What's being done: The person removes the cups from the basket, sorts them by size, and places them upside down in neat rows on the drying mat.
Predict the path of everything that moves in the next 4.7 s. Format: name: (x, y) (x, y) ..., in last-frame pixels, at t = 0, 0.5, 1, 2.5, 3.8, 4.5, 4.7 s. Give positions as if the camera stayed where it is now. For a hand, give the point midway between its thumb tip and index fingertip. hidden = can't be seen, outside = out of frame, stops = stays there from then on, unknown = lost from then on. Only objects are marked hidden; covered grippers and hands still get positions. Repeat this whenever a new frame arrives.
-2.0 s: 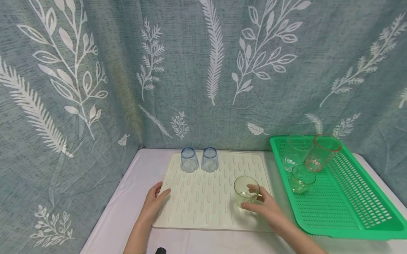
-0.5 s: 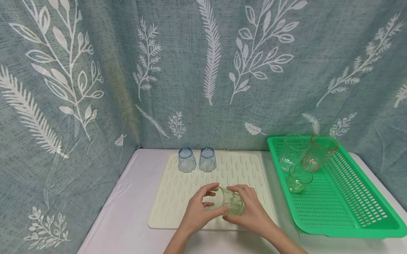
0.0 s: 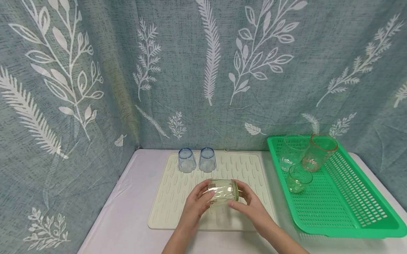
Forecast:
small green glass: (223, 191) (220, 192) (227, 179) (227, 161) stops
left hand: (204, 183) (202, 183) (170, 181) (151, 189) stops
right hand: (221, 187) (219, 187) (224, 174) (219, 155) (231, 160) (262, 160) (270, 159)

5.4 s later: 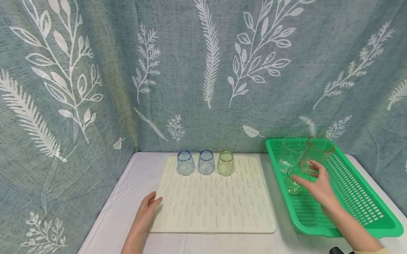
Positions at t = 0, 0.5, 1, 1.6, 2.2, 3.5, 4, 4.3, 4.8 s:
small green glass: (296, 181) (296, 181) (297, 180) (297, 180) (297, 179) (282, 169) (255, 180) (244, 187) (232, 197)
right hand: (291, 167) (292, 172) (289, 178) (285, 179) (286, 177) (270, 166) (243, 177) (231, 185) (221, 194)

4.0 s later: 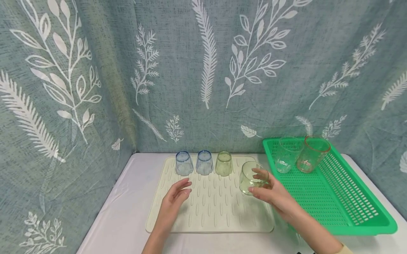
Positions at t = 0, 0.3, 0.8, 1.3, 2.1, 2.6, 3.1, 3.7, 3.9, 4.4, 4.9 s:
small green glass: (252, 179) (241, 185) (229, 195) (225, 200) (227, 197) (221, 190) (221, 189) (241, 171) (244, 168) (245, 164) (244, 164)
left hand: (181, 181) (197, 181) (209, 187) (214, 192) (208, 186) (201, 183) (196, 184) (153, 185) (146, 188) (147, 193) (146, 193)
right hand: (241, 177) (229, 185) (219, 194) (215, 199) (218, 191) (220, 186) (220, 184) (237, 165) (239, 161) (238, 158) (236, 158)

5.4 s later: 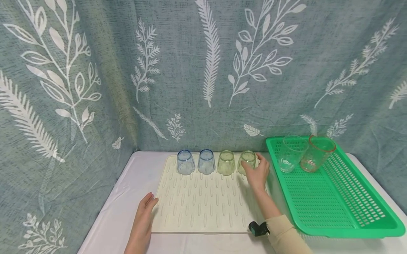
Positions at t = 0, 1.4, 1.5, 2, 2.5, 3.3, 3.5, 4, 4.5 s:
tall pink glass: (317, 154) (317, 154) (317, 154) (317, 154) (317, 154) (316, 153) (317, 153) (325, 148) (342, 134)
right hand: (240, 157) (297, 132) (301, 131) (316, 140) (315, 150) (299, 151) (302, 153) (312, 145) (324, 134)

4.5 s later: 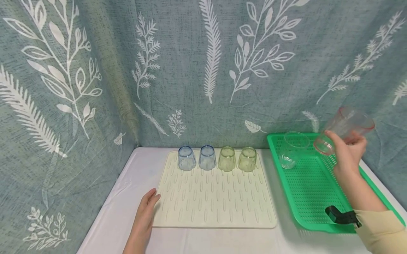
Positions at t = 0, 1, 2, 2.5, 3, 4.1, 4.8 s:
tall pink glass: (343, 131) (275, 153) (240, 185) (230, 188) (223, 194) (224, 194) (218, 189)
left hand: (150, 188) (150, 189) (158, 185) (198, 183) (209, 186) (195, 184) (189, 183)
right hand: (326, 131) (260, 154) (231, 186) (223, 190) (219, 194) (224, 181) (225, 181)

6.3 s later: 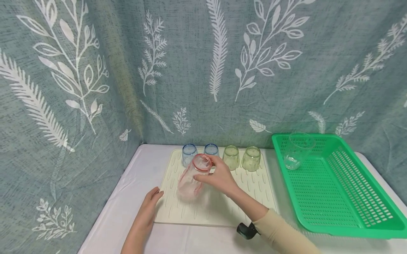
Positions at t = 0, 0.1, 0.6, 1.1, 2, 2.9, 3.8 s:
tall pink glass: (194, 177) (191, 178) (184, 181) stops
right hand: (191, 164) (186, 165) (175, 170) (173, 170) (185, 167) (255, 137) (298, 137)

